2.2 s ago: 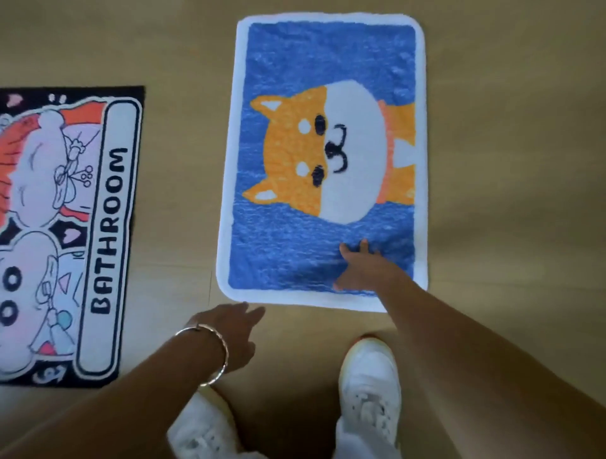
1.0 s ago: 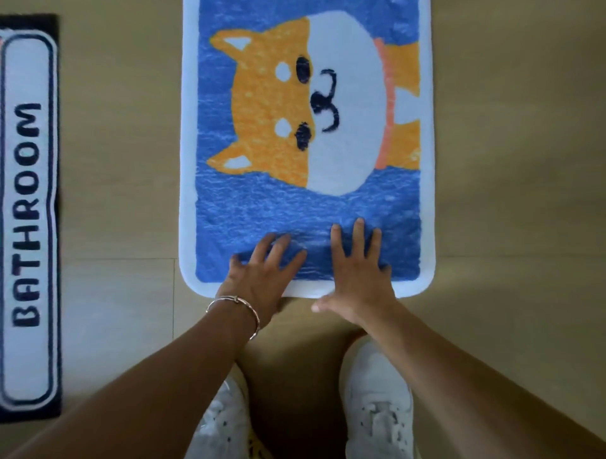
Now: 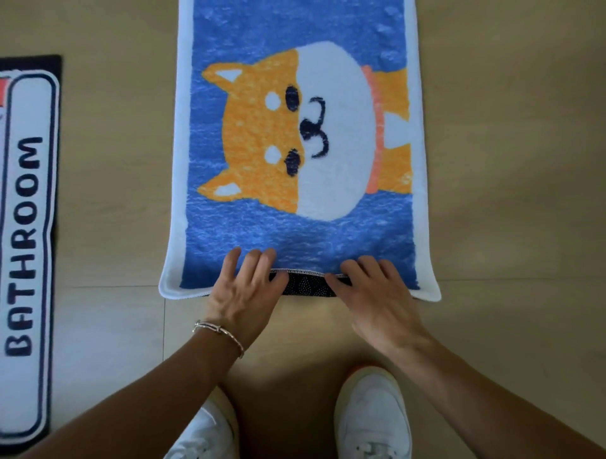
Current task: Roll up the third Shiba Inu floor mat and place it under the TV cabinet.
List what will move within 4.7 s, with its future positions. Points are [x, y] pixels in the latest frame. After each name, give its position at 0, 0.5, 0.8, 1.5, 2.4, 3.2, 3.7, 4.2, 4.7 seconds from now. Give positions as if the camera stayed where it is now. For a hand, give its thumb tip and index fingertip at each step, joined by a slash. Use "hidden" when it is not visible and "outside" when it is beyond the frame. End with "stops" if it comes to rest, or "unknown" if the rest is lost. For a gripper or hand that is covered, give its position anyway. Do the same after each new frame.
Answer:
blue Shiba Inu floor mat: [299, 134] [298, 133] [294, 142] [293, 140] [287, 157] [287, 166] [290, 163] stops
left hand: [257, 281]/[264, 286] [250, 313]/[266, 275] [272, 270]/[268, 263] [258, 294]/[261, 252] [251, 298]/[268, 254] [279, 283]/[266, 261] [276, 286]/[266, 250] [272, 265]/[267, 234] [275, 227]/[279, 203]
right hand: [361, 306]/[340, 281] [340, 273]/[327, 266] [339, 267]/[333, 258] [325, 264]/[320, 256] [324, 293]/[330, 261] [308, 280]/[316, 256] [308, 267]/[317, 245] [296, 255]/[302, 229] [306, 267]/[311, 205]

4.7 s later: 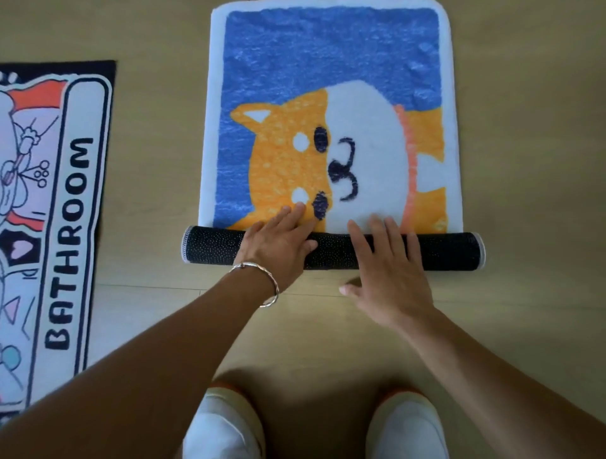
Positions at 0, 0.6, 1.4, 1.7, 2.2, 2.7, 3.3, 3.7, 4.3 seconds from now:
blue Shiba Inu floor mat: [331, 168] [323, 198] [321, 205] [321, 201] [320, 176] [319, 161] [322, 264] [323, 257] [326, 227]
left hand: [314, 237]/[318, 213] [291, 303]/[295, 272] [311, 271]/[289, 242] [306, 235]/[291, 202] [310, 252]/[307, 180] [296, 224]/[302, 173] [290, 340]/[299, 297] [281, 325]/[303, 252] [318, 240]/[303, 194]
right hand: [342, 280]/[352, 216] [346, 301]/[340, 243] [329, 265]/[344, 237] [337, 261]/[346, 232] [336, 251]/[346, 201] [361, 216]/[338, 171] [353, 355]/[346, 294] [332, 304]/[340, 268] [330, 271]/[348, 225]

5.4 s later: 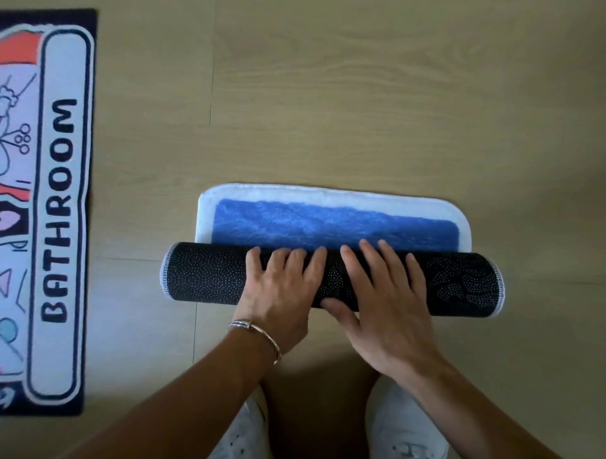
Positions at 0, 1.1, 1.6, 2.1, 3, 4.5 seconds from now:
blue Shiba Inu floor mat: [332, 265] [327, 252] hidden hidden hidden hidden
left hand: [296, 314]/[310, 250] [316, 289]/[302, 205] unknown
right hand: [327, 289]/[348, 253] [316, 249]/[350, 224] unknown

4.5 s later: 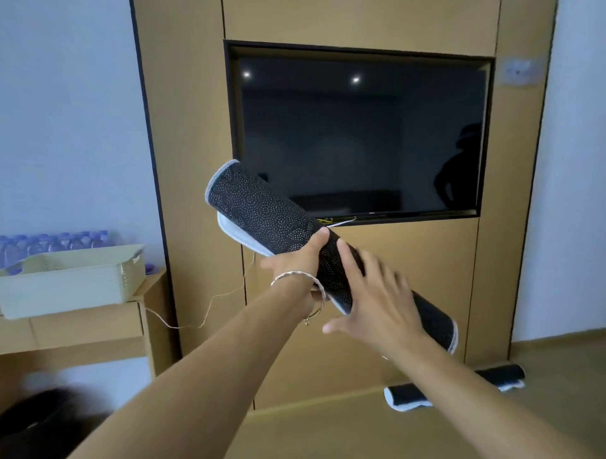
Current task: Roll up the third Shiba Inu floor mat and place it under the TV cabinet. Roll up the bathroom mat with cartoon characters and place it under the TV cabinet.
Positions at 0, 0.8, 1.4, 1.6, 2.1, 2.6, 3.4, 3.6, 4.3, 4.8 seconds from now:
blue Shiba Inu floor mat: [329, 260] outside outside [491, 276] [393, 332] [363, 399] [348, 392] [348, 393] [351, 370] [351, 370]
left hand: [332, 228]/[299, 252] outside [532, 289]/[534, 206] [455, 295]/[437, 244] [375, 347]/[361, 308] [352, 420]/[351, 394] [335, 409]/[338, 393] [336, 412]/[339, 395] [328, 410]/[329, 410] [362, 225]/[363, 227]
right hand: [321, 339]/[342, 242] outside outside [565, 331]/[527, 232] [446, 374]/[435, 319] [390, 428]/[383, 401] [369, 406]/[361, 389] [368, 409]/[362, 391] [376, 426]/[369, 417] [376, 227]/[375, 229]

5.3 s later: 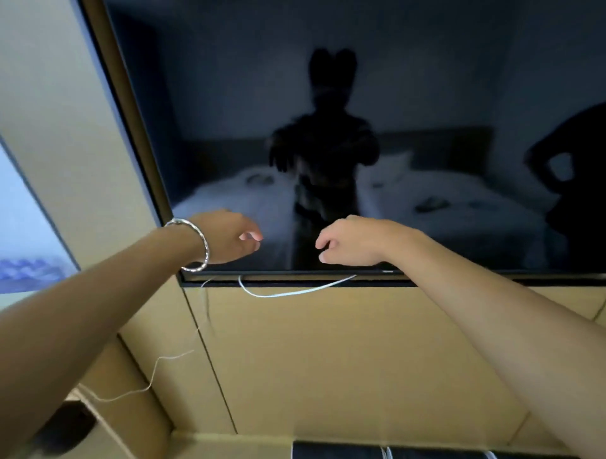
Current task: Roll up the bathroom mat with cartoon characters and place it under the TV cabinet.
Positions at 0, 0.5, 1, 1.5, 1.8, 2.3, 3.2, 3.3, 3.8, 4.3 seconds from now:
left hand: [259, 238]/[264, 238] outside outside outside outside outside outside outside outside outside
right hand: [320, 254]/[311, 247] [74, 315]/[88, 309] outside outside outside outside outside outside outside outside

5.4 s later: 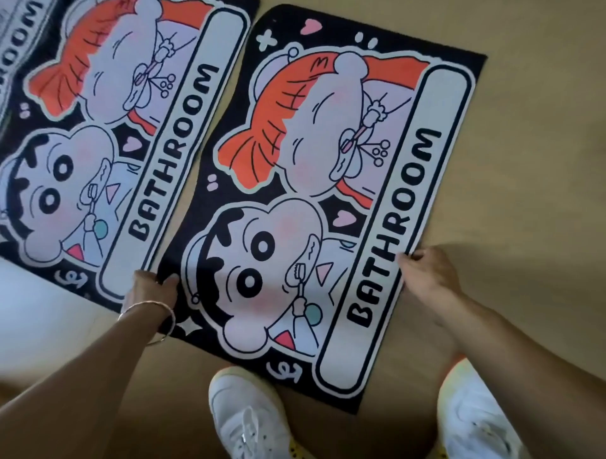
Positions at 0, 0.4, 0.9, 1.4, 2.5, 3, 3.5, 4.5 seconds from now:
black cartoon bathroom mat: [317, 201] [384, 113] [432, 72] [414, 124] [413, 125] [412, 122] [412, 122] [391, 146]
left hand: [179, 277]/[155, 281] [260, 234]/[256, 234] [393, 263]/[397, 231] [351, 260]/[358, 250] [380, 240]/[382, 240] [351, 284]/[367, 255] [368, 223]/[371, 214] [353, 242]/[364, 235]
right hand: [402, 253]/[404, 267] [510, 150]/[509, 137] [426, 247]/[421, 224] [424, 268]/[426, 276] [421, 248]/[429, 248] [447, 275]/[435, 255] [441, 255]/[440, 242] [446, 269]/[427, 252]

